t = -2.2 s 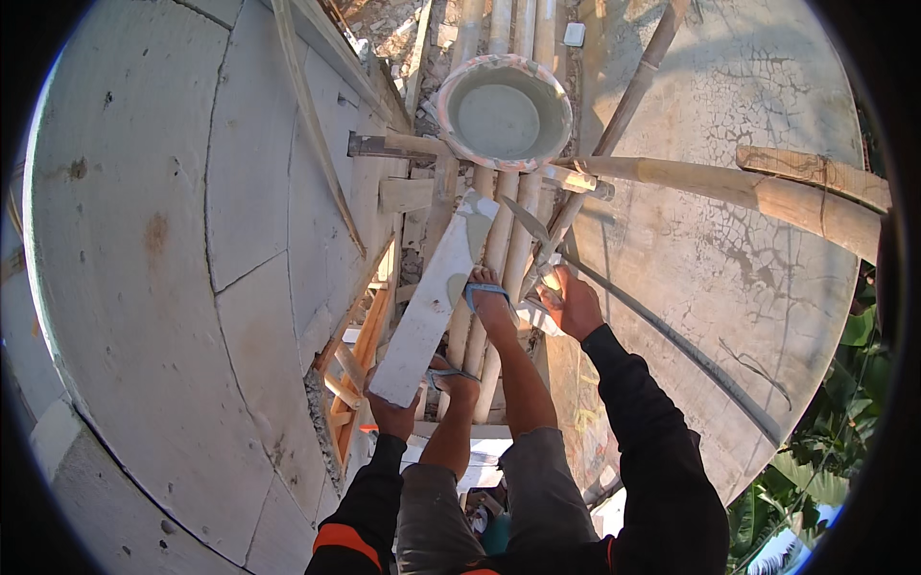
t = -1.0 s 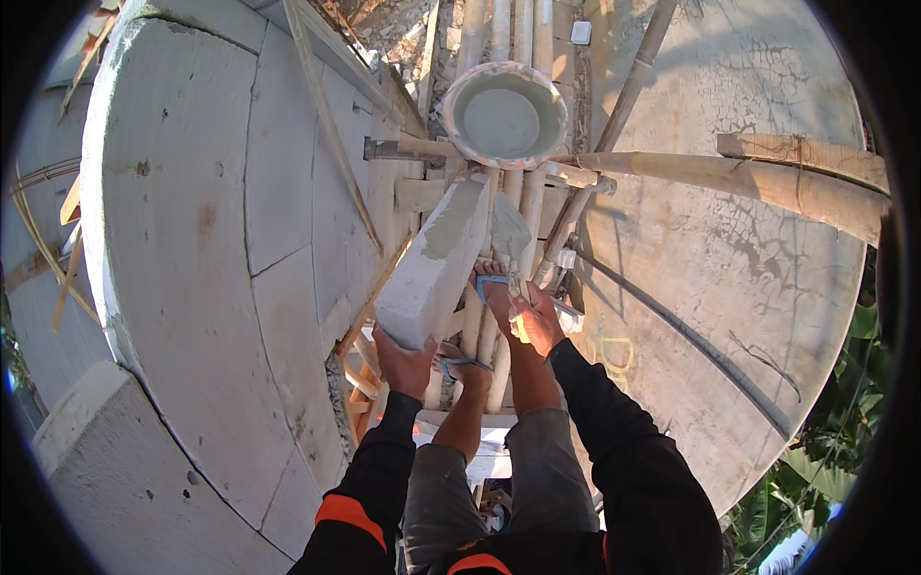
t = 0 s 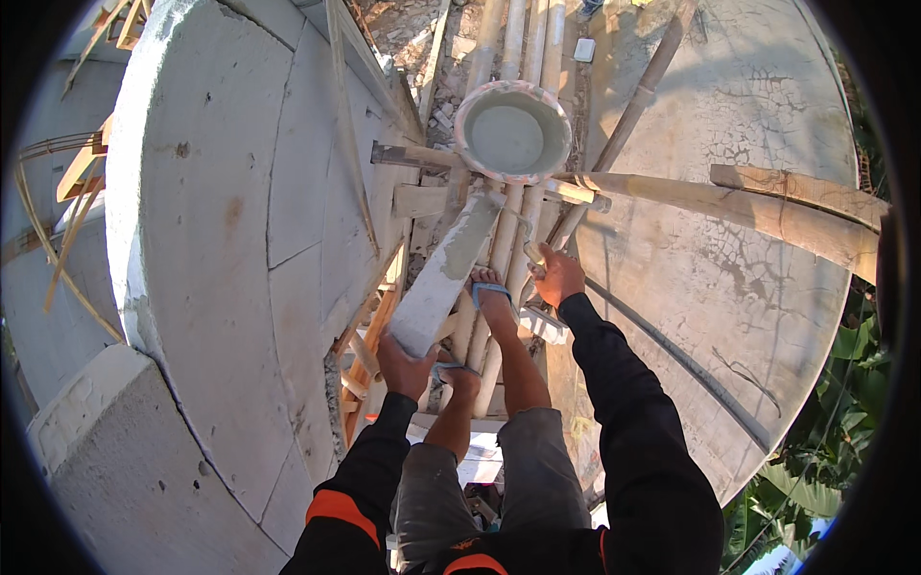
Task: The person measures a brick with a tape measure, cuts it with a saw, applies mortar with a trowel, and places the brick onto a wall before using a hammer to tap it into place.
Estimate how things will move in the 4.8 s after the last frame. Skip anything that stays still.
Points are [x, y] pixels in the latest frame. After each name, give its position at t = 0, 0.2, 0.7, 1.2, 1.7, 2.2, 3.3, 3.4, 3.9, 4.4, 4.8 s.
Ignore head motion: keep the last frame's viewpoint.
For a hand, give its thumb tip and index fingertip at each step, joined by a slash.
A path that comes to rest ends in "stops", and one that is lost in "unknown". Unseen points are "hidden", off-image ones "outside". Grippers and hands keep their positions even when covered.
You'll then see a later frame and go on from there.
wooden-handled trowel: [511, 220] [492, 227] [533, 151] [527, 149] [468, 260] [481, 268] [494, 312] [493, 303] [496, 221] [500, 223] [482, 230]
left hand: [434, 348]/[394, 325] [435, 346]/[396, 323] [440, 334]/[397, 312] [442, 344]/[397, 320] [436, 332]/[399, 306] [442, 331]/[407, 309] [438, 330]/[402, 310] [437, 333]/[399, 308] [432, 348]/[393, 322] [427, 359]/[389, 336] [428, 354]/[391, 332]
right hand: [531, 270]/[537, 245] [522, 293]/[526, 266] [542, 200]/[555, 189] [544, 194]/[546, 187] [510, 315]/[515, 289] [528, 338]/[532, 307] [538, 360]/[535, 328] [543, 350]/[539, 318] [542, 273]/[536, 247] [536, 275]/[535, 249] [526, 285]/[517, 258]

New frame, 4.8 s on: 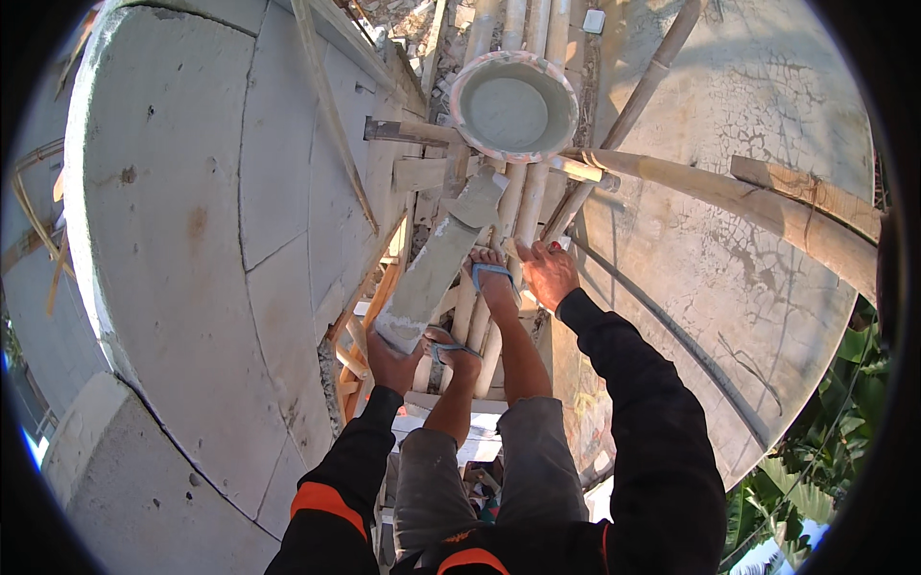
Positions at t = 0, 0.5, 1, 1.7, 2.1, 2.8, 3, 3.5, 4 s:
white lightweight concrete block: [433, 270] [431, 269] [438, 262] [440, 256] [429, 267] [438, 257] [444, 244] [452, 227] [453, 221]
wooden-handled trowel: [481, 211] [487, 209] [452, 316] [459, 285] [506, 199] [507, 261] [552, 219] [516, 122] [527, 121]
left hand: [423, 342]/[385, 319] [423, 337]/[386, 311] [427, 329]/[388, 302] [423, 331]/[383, 303] [409, 344]/[369, 317] [422, 336]/[382, 308] [437, 315]/[396, 288] [460, 297]/[412, 251] [467, 289]/[411, 243]
right hand: [527, 271]/[518, 242] [527, 286]/[527, 256] [509, 371]/[502, 338] [527, 314]/[507, 324] [543, 224]/[534, 242] [531, 325]/[538, 295] [566, 298]/[580, 265] [530, 142]/[543, 140] [563, 184]/[558, 182]

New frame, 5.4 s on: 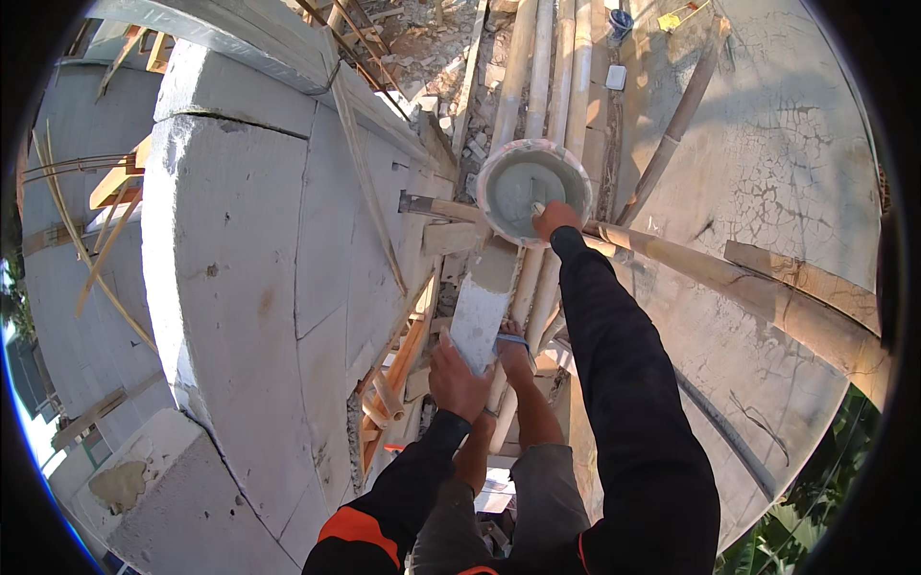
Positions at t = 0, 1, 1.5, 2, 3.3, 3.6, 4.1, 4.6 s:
white lightweight concrete block: [482, 302] [494, 297] [495, 295] [497, 295] [501, 295] [503, 297] [501, 298] [485, 299]
wooden-handled trowel: [537, 196] [212, 438] [176, 469] [221, 528] [210, 449] [170, 461] [238, 528] [549, 221]
left hand: [488, 365]/[442, 327] [497, 350]/[460, 313] [498, 353]/[463, 313] [508, 355]/[467, 315] [509, 352]/[467, 314] [510, 356]/[471, 317] [512, 357]/[471, 320] [496, 357]/[449, 322]
right hand: [537, 216]/[551, 215] [340, 502]/[324, 470] [343, 559]/[319, 508] [356, 573]/[325, 550] [374, 539]/[348, 497] [335, 552]/[306, 498] outside/[362, 570] [562, 260]/[570, 243]

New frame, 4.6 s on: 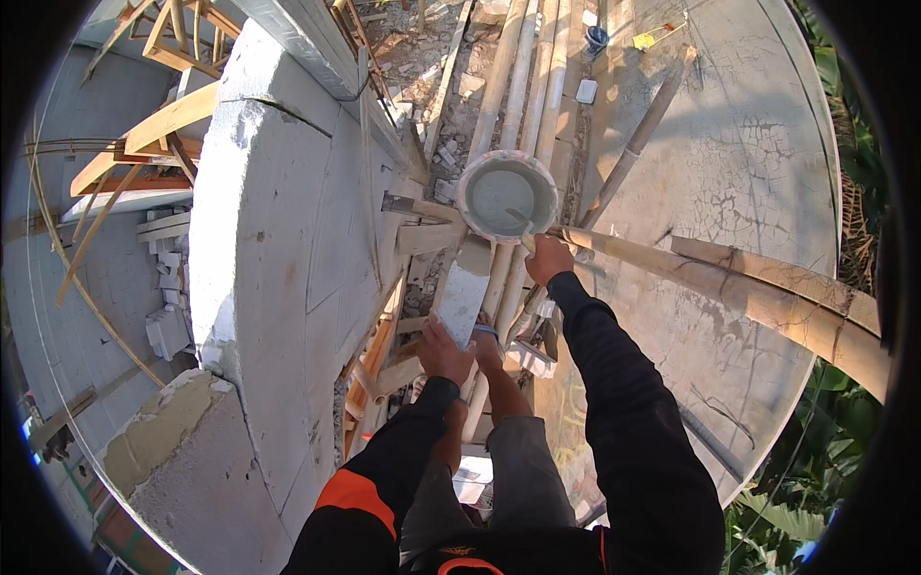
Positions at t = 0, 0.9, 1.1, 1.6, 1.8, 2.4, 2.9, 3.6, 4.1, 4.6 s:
white lightweight concrete block: [463, 292] [448, 328] [464, 363] [506, 466] [532, 509] hidden hidden hidden hidden hidden
left hand: [472, 344]/[431, 312] [442, 372]/[401, 350] [440, 415]/[404, 390] [435, 558]/[435, 489] outside/[461, 526] unknown
right hand: [531, 258]/[538, 244] [528, 356]/[549, 337] [515, 405]/[549, 374] [587, 456]/[611, 449] [645, 480]/[660, 456] unknown

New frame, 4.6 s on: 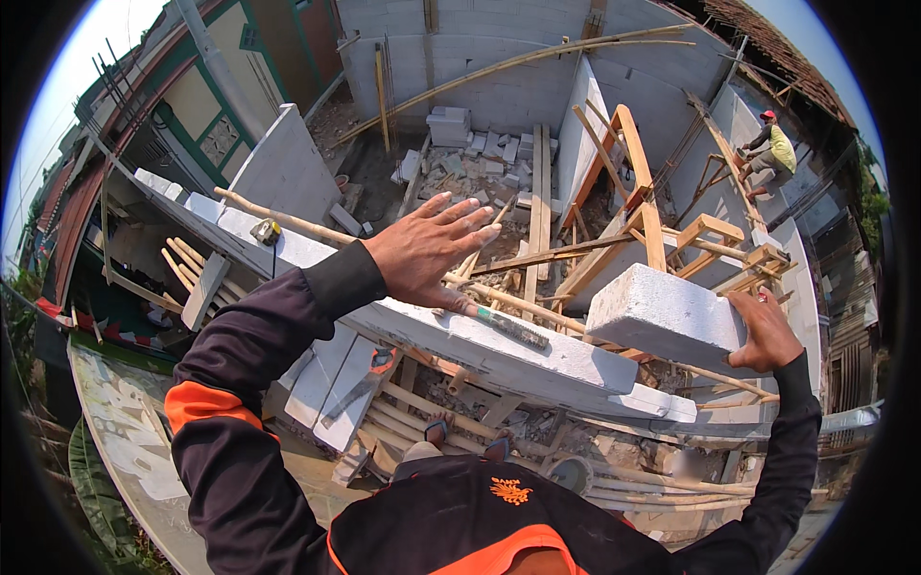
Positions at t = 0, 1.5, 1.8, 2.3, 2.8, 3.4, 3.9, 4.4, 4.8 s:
white lightweight concrete block: [669, 318] [700, 367] [684, 377] [661, 383] [656, 385] [651, 386] [652, 385] [664, 384] [673, 383]
left hand: [470, 314]/[486, 227] [669, 369]/[679, 326] [654, 382]/[664, 345] [631, 389]/[642, 353] [628, 391]/[636, 354] [630, 374]/[629, 353] [626, 370]/[624, 348] [626, 376]/[629, 355] [628, 365]/[626, 349]
right hand: [734, 362]/[734, 297] [727, 395]/[727, 352] [712, 406]/[712, 364] [688, 414]/[690, 371] [684, 410]/[687, 382] [681, 408]/[685, 379] [699, 383]/[702, 356] [536, 459]/[538, 416] [486, 440]/[489, 409]

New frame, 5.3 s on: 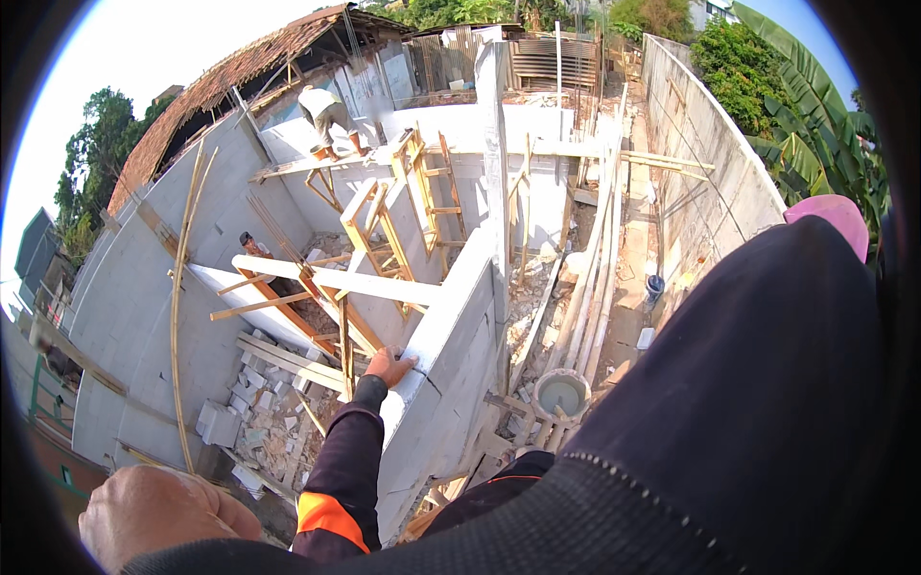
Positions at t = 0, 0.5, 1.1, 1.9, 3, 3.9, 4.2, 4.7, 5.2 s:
white lightweight concrete block: [450, 313] [442, 328] [450, 324] [448, 326] [448, 327] [444, 327] [445, 326] [443, 342] [443, 342]
left hand: [415, 360]/[404, 358] [417, 357]/[405, 349] [422, 363]/[404, 355] [418, 384]/[400, 381] [420, 383]/[403, 378] [419, 375]/[403, 373] [425, 374]/[404, 376] [404, 368]/[404, 374] [405, 363]/[420, 379]
right hand: [304, 561]/[293, 543] [466, 363]/[467, 345] [558, 392]/[557, 396] [521, 277]/[510, 279] [518, 275]/[513, 277] [520, 272]/[514, 276] [524, 272]/[519, 276] [465, 407]/[473, 409] [444, 405]/[448, 409]

